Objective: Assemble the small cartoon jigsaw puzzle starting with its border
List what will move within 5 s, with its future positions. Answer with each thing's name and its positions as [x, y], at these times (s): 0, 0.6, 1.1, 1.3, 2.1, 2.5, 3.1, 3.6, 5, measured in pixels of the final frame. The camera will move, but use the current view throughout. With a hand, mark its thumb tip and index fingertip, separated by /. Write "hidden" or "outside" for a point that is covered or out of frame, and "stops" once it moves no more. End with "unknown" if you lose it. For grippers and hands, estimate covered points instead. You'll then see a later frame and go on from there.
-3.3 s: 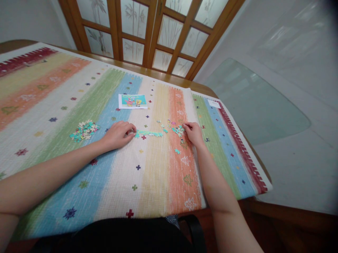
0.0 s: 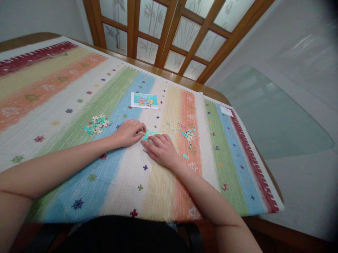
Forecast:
right hand: [146, 151]/[143, 143] [147, 150]/[144, 143] [150, 148]/[144, 142] [149, 150]/[144, 143] [196, 127]/[192, 127] [187, 135]/[185, 132] [186, 137]/[187, 136] [187, 137]/[188, 137] [201, 134]/[199, 135]

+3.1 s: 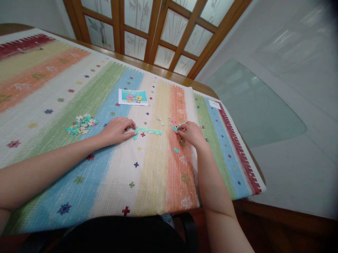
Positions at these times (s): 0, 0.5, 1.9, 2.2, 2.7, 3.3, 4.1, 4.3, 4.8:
right hand: [177, 131]/[178, 130] [178, 131]/[178, 131] [191, 128]/[189, 129] [185, 128]/[183, 127] [191, 126]/[189, 127] [189, 126]/[185, 123] [187, 125]/[186, 124] [185, 124]/[183, 123] [175, 129]/[173, 128]

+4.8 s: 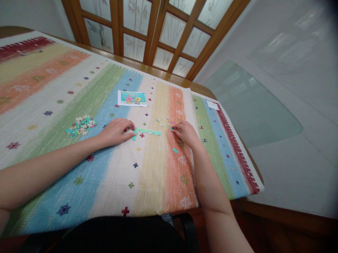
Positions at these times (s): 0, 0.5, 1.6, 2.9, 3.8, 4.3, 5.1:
turquoise puzzle piece: [172, 129] [172, 130] [145, 144] [170, 132] stops
right hand: [174, 130]/[172, 128] [173, 131]/[171, 131] [148, 143]/[144, 142] [190, 127]/[187, 127] [184, 140]/[184, 142] [190, 137]/[189, 137] [187, 131]/[187, 130]

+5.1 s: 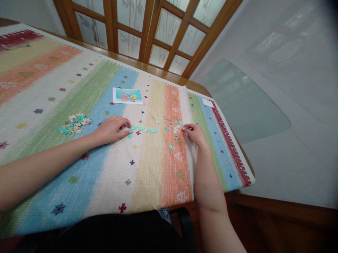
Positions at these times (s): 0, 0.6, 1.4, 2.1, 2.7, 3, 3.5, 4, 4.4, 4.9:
turquoise puzzle piece: hidden hidden hidden hidden [173, 122] [172, 122] [172, 123] [172, 123] [173, 122] [134, 140]
right hand: [183, 128]/[183, 127] [181, 123]/[181, 124] [177, 123]/[176, 122] [178, 125]/[177, 123] [176, 125]/[174, 119] [174, 124]/[173, 123] [174, 124]/[174, 123] [173, 124]/[175, 124] [174, 123]/[172, 120] [133, 142]/[135, 138]

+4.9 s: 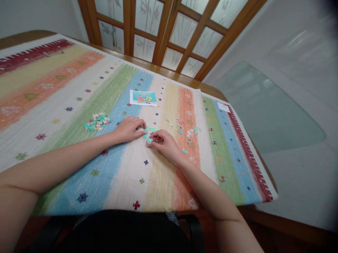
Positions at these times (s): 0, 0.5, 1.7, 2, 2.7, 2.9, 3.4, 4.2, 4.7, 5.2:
right hand: [148, 143]/[150, 139] [143, 144]/[144, 140] [148, 148]/[144, 147] [148, 148]/[146, 149] [175, 131]/[171, 131] [186, 133]/[182, 133] [189, 137]/[187, 137] [189, 137]/[189, 137] [192, 130]/[188, 129] [203, 133]/[199, 129]

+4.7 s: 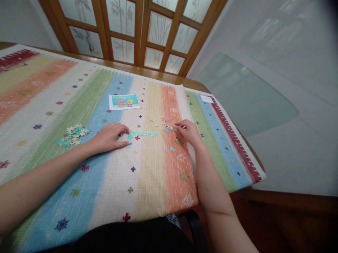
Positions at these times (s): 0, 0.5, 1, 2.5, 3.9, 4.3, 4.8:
pale green and white puzzle piece: hidden hidden hidden [179, 129] [177, 130] [160, 136] [135, 148]
right hand: [177, 127]/[174, 126] [189, 128]/[185, 125] [189, 126]/[187, 124] [180, 130]/[178, 128] [179, 131]/[177, 131] [160, 138]/[157, 135] [138, 149]/[134, 148]

